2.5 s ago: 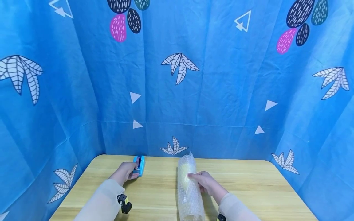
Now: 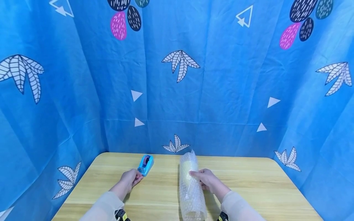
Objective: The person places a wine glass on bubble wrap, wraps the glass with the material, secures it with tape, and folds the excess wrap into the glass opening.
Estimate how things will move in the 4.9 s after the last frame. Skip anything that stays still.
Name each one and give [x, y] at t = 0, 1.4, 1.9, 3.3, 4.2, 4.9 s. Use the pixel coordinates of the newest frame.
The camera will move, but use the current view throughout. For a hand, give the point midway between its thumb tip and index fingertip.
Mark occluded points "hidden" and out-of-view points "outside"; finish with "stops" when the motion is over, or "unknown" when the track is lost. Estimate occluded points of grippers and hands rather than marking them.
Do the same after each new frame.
left hand: [138, 175] [150, 174] [162, 168] [186, 168] [184, 168] [183, 169]

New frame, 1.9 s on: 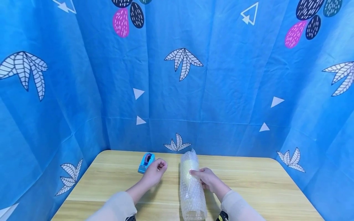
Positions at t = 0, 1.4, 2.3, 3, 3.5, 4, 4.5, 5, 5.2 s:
left hand: [164, 167] [187, 167] [186, 168] stops
right hand: [192, 174] [191, 173] [191, 174] [192, 172] [189, 168] [192, 166] stops

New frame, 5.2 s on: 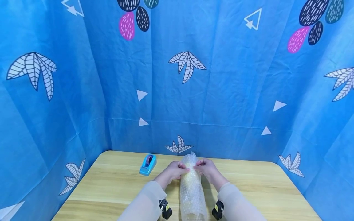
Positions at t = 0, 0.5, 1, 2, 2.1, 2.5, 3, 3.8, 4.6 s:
yellow wine glass in bubble wrap: [191, 187] [192, 187] [193, 187] [192, 185] [192, 184] [193, 181] [194, 177] [194, 171] [194, 168]
left hand: [185, 170] [185, 170] [184, 171] [183, 170] [183, 169] [184, 165] [184, 160] [185, 157] [188, 155]
right hand: [193, 167] [194, 167] [196, 168] [194, 171] [195, 169] [197, 164] [199, 159] stops

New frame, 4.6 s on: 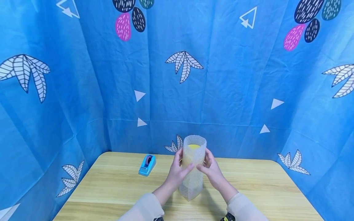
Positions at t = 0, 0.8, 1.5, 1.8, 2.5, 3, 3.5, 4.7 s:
right hand: [198, 156] [197, 152] [197, 150] [198, 149] [199, 149] [198, 147] [196, 148] [195, 154]

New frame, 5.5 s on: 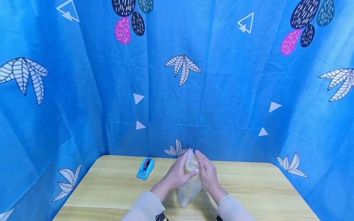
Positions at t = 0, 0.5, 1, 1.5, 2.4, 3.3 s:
left hand: [191, 160] [193, 164] [195, 167] [194, 167] [191, 169] unknown
right hand: [195, 157] [195, 157] [195, 158] [196, 162] [198, 169] unknown

